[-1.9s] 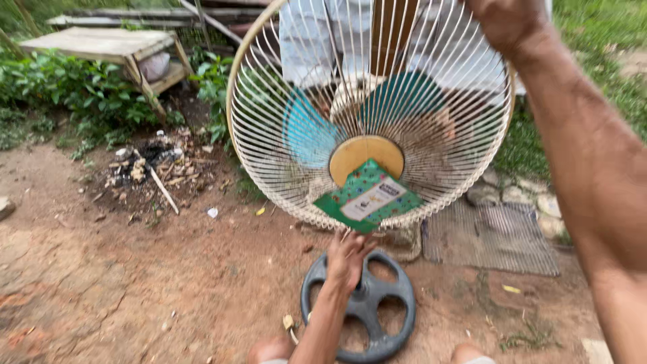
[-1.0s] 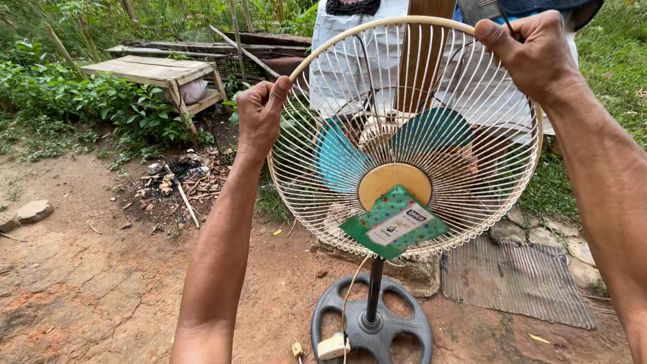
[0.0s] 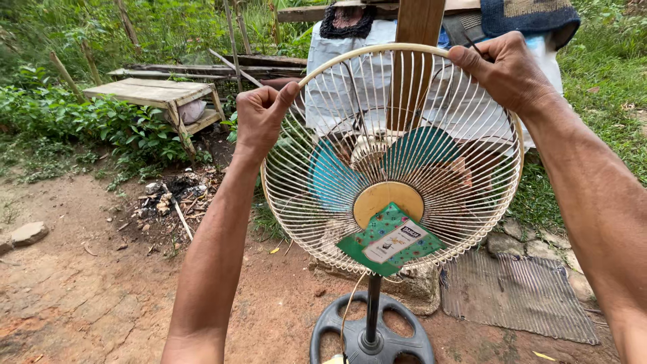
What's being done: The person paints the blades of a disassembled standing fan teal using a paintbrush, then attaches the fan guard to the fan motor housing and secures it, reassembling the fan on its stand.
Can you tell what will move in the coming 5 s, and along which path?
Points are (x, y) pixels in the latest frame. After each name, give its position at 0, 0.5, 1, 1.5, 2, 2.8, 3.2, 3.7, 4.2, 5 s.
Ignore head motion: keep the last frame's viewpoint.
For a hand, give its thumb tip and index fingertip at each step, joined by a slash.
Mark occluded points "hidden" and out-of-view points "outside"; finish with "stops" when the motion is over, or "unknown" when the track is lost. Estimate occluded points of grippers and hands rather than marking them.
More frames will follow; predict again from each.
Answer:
cream wire fan guard: (391, 162) (393, 161) (390, 159) (392, 159) (391, 159) (391, 158) (394, 157) (394, 174) (389, 189) (372, 188)
small black screwdriver: (477, 50) (463, 41) (449, 38) (440, 36) (431, 33) hidden hidden hidden hidden (414, 150)
left hand: (294, 87)/(283, 113) (295, 85)/(279, 115) (293, 81)/(284, 102) (335, 59)/(306, 82) (335, 59)/(306, 83) (342, 56)/(311, 77) (368, 58)/(338, 69) (373, 100)/(347, 109) (373, 130)/(350, 129) (437, 150)/(392, 147)
right hand: (452, 53)/(471, 83) (443, 50)/(465, 75) (434, 48)/(450, 70) (432, 47)/(448, 68) (412, 42)/(437, 64) (415, 45)/(426, 48) (417, 45)/(422, 52) (424, 108)/(448, 116) (414, 146)/(434, 148) (400, 156)/(433, 164)

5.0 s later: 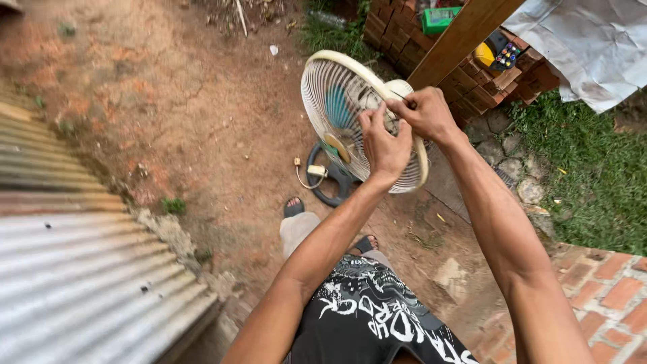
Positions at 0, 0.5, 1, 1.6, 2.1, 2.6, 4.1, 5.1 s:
small black screwdriver: (404, 101) (397, 93) (383, 91) (380, 81) (377, 72) (363, 69) (310, 48) (324, 59)
left hand: (404, 122)/(381, 102) (407, 117)/(376, 91) (381, 103)/(369, 101) (365, 113)/(360, 115) (357, 112)/(357, 114) (351, 112)/(350, 115) (346, 101)/(334, 110) (344, 107)/(332, 116)
right hand: (390, 103)/(411, 116) (382, 104)/(386, 114) (384, 83)/(387, 100) (379, 86)/(375, 88) (379, 70)/(369, 70) (364, 68)/(358, 70) (312, 34)/(323, 30) (317, 59)/(337, 56)

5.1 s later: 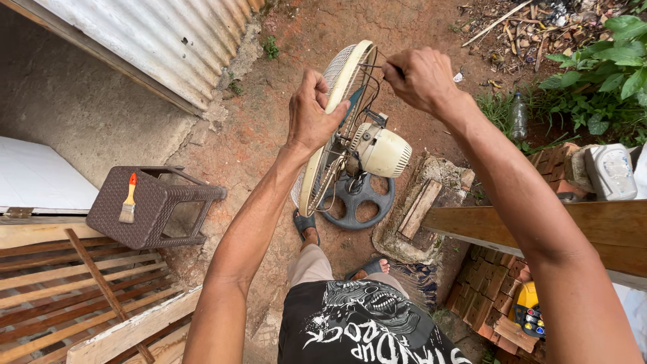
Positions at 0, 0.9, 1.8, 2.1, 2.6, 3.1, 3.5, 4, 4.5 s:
small black screwdriver: (394, 70) (380, 69) (376, 85) (376, 87) (374, 97) (373, 88) (374, 95) (355, 100) (365, 112)
right hand: (391, 62)/(405, 83) (394, 61)/(412, 73) (370, 84)/(376, 89) (368, 86)/(371, 88) (366, 95)/(363, 101) (368, 87)/(373, 105) (362, 87)/(362, 105) (354, 102)/(348, 109) (362, 113)/(364, 115)

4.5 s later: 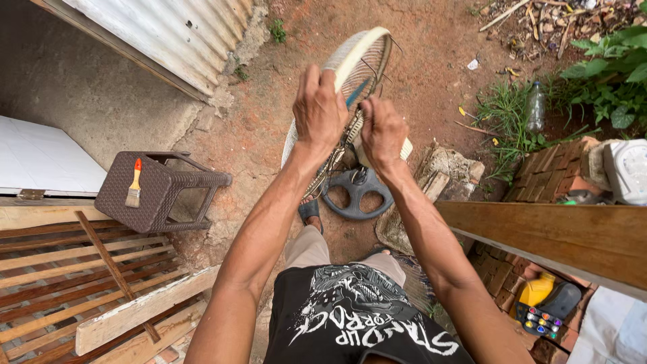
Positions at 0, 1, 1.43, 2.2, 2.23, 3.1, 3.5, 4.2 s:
cream wire fan guard: (336, 109) (337, 112) (333, 117) (331, 111) (328, 112) (347, 124) (365, 152) (343, 149)
small black screwdriver: (367, 102) (387, 126) (345, 207) (317, 212) (310, 212) (320, 231) (323, 261) (313, 227)
left hand: (339, 92)/(332, 81) (343, 158)/(329, 81) (342, 152)/(331, 83) (316, 198)/(313, 169) (317, 198)/(312, 169) (321, 191)/(338, 170) (409, 41)/(421, 57) (424, 60)/(402, 86)
right hand: (364, 103)/(366, 105) (378, 124)/(379, 120) (353, 198)/(348, 210) (309, 202)/(311, 204) (307, 200)/(310, 204) (317, 214)/(314, 224) (337, 233)/(328, 239) (329, 211)/(320, 228)

